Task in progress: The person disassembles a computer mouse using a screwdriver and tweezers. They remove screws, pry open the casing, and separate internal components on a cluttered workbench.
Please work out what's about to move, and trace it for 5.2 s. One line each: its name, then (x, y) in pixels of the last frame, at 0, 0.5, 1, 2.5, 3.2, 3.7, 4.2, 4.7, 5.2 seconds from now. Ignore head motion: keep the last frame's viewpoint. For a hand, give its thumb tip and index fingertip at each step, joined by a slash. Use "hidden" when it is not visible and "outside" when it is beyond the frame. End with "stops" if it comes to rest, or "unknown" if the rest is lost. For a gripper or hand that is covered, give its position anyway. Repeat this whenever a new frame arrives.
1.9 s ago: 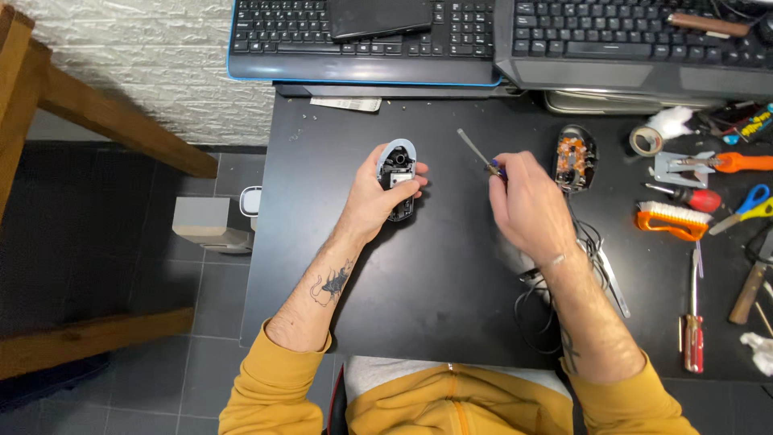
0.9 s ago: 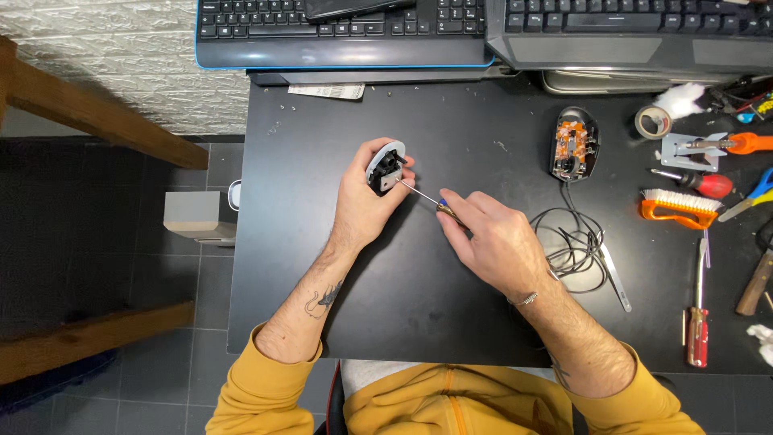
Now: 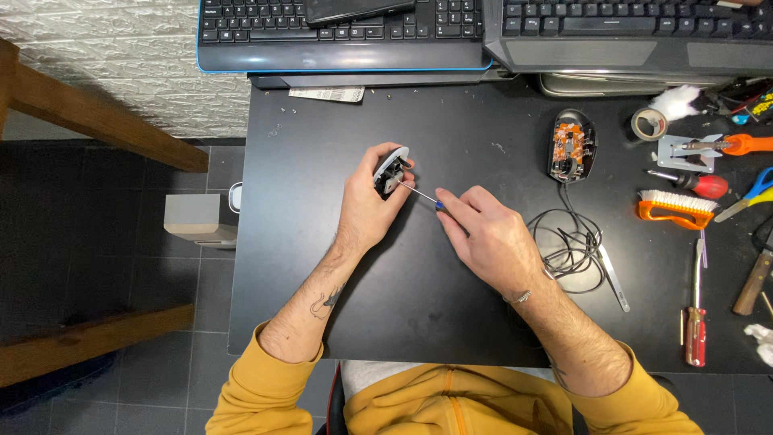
black and grey mouse top shell: (390, 172) (396, 173) (388, 174) (400, 185) stops
small blue-handled screwdriver: (436, 203) (440, 205) (438, 206) (448, 207) stops
right hand: (445, 213)/(439, 195) (443, 214)/(444, 206) (430, 222)/(445, 184) (451, 209)/(454, 209) (454, 213)/(445, 211) (449, 214)/(454, 193) (454, 209)/(450, 203) (449, 214)/(450, 203) (454, 217)/(450, 207)

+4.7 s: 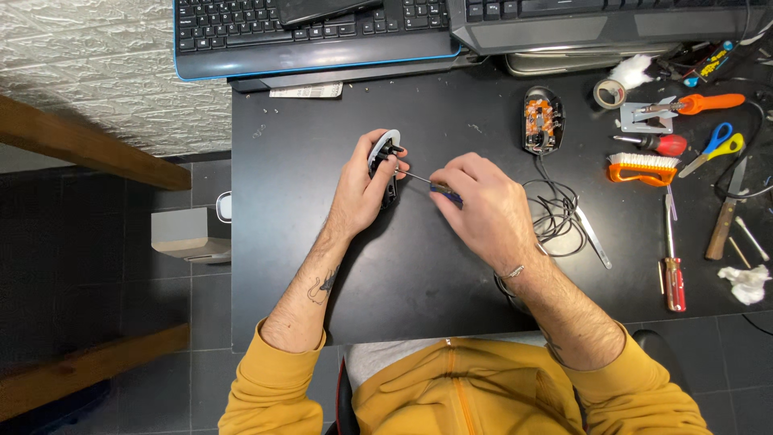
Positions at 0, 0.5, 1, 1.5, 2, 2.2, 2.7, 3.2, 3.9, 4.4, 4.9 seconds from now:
black and grey mouse top shell: (385, 167) (384, 167) (384, 168) (406, 174) (410, 175) (405, 172) (389, 172) (389, 171) (382, 167) (275, 136) (254, 135)
small blue-handled screwdriver: (434, 185) (434, 184) (440, 193) hidden hidden hidden (444, 202) stops
small metal weight plate with two holes: hidden hidden hidden hidden hidden hidden (393, 172) (394, 172) (385, 166) (357, 155) (328, 145)
tiny screw: hidden hidden hidden (418, 178) (423, 181) (421, 183) (451, 179) (480, 175) (469, 152) hidden hidden
left hand: (389, 156)/(392, 137) (387, 156)/(391, 137) (387, 155)/(391, 136) (405, 171)/(413, 139) (416, 185)/(420, 140) (413, 184)/(416, 137) (403, 176)/(399, 136) (404, 179)/(396, 136) (399, 165)/(385, 134) (286, 121)/(270, 111) (253, 119)/(240, 114)
right hand: (436, 190)/(435, 180) (440, 193)/(435, 183) (444, 204)/(446, 196) (423, 182)/(421, 173) (421, 187)/(428, 181) (424, 190)/(432, 186) (457, 180)/(453, 174) (482, 180)/(484, 168) (473, 153)/(471, 147) (350, 122)/(349, 121) (305, 105)/(302, 107)

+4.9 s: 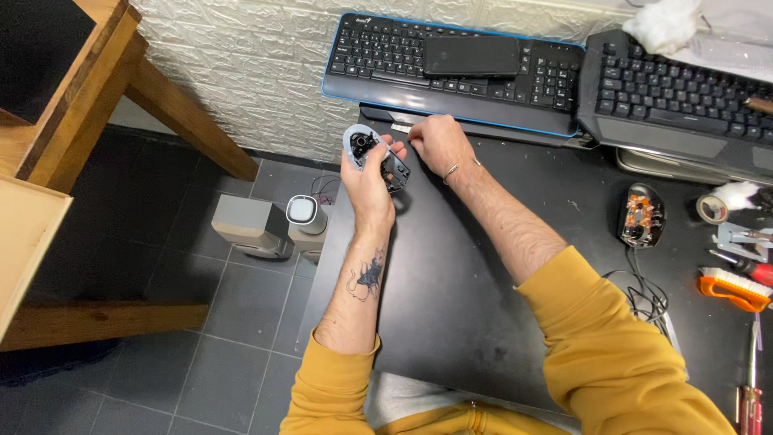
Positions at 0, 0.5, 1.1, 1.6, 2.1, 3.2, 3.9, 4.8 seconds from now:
black and grey mouse top shell: (376, 157) (418, 170) (507, 244) (532, 258) (521, 249) (435, 183) (376, 160) (388, 166)
small metal weight plate with two holes: (443, 184) (420, 168) (513, 245) (530, 261) (540, 260) (551, 215) (428, 133) (431, 136)
left hand: (383, 143)/(369, 136) (403, 146)/(413, 144) (480, 201)/(528, 219) (521, 225)/(555, 238) (513, 219)/(541, 233) (408, 159)/(456, 171) (331, 149)/(379, 137) (350, 152)/(395, 142)
right hand: (415, 141)/(411, 142) (474, 163)/(468, 159) (540, 270)/(541, 253) (533, 267)/(536, 259) (537, 267)/(545, 258) (552, 224)/(559, 210) (437, 141)/(437, 133) (519, 389)/(514, 369)

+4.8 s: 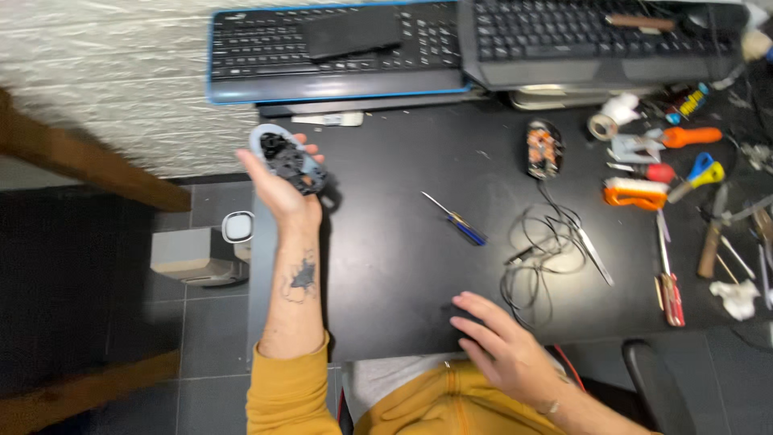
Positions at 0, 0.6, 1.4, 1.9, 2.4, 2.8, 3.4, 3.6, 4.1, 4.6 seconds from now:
black and grey mouse top shell: (287, 160) (323, 161) (326, 163) (327, 164) stops
left hand: (241, 155)/(288, 134) (280, 150)/(324, 136) (278, 149)/(331, 139) (279, 150)/(327, 139) (280, 149)/(329, 139) (282, 149)/(332, 138) (283, 147)/(333, 139) (284, 147)/(333, 140) stops
right hand: (463, 335)/(454, 319) (491, 315)/(505, 276) (452, 322)/(454, 288) (451, 323)/(452, 291) stops

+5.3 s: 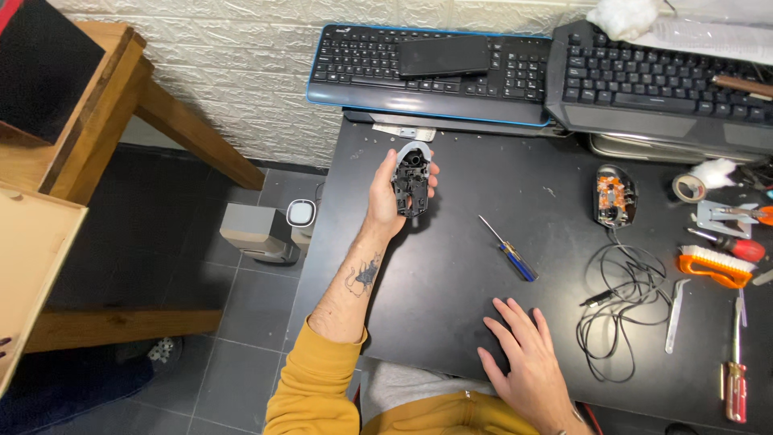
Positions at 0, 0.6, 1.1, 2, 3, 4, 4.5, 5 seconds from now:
black and grey mouse top shell: (413, 179) (455, 206) (489, 218) (497, 216) (505, 224) (497, 207) (507, 210) (509, 215)
left hand: (393, 152)/(430, 156) (431, 167)/(479, 176) (472, 199)/(476, 185) (477, 208)/(478, 192) (489, 221)/(490, 202) (478, 211)/(481, 169) (481, 203)/(482, 177) (482, 205)/(482, 188)
right hand: (484, 348)/(488, 322) (461, 230)/(457, 221) (490, 220)/(490, 214) (494, 215)/(496, 197) (497, 218)/(505, 204) (489, 220)/(509, 190) (504, 217)/(522, 200) (509, 218)/(523, 217)

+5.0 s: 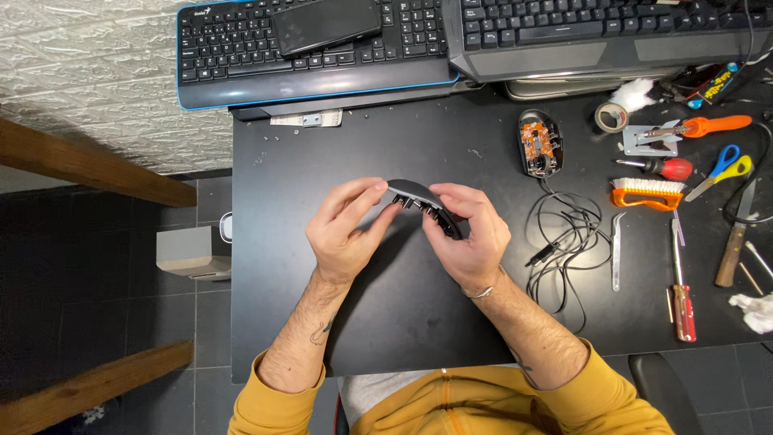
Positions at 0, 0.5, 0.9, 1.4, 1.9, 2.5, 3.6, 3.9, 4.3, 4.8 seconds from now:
black and grey mouse top shell: (425, 204) (424, 204) (423, 202) (421, 192) (421, 192) (421, 191) (414, 194) (385, 198) (370, 200) (382, 201)
left hand: (394, 200)/(385, 184) (393, 198)/(384, 183) (393, 197)/(384, 180) (394, 194)/(384, 171) (398, 204)/(393, 169) (402, 207)/(392, 161) (401, 208)/(386, 156) (379, 196)/(374, 170) (369, 189)/(374, 169) (385, 193)/(390, 169)
right hand: (429, 204)/(440, 203) (430, 204)/(440, 203) (428, 202)/(439, 201) (420, 203)/(437, 172) (418, 204)/(429, 174) (419, 204)/(431, 165) (417, 206)/(426, 169) (426, 230)/(440, 178) (637, 280)/(639, 280) (690, 285)/(702, 286)

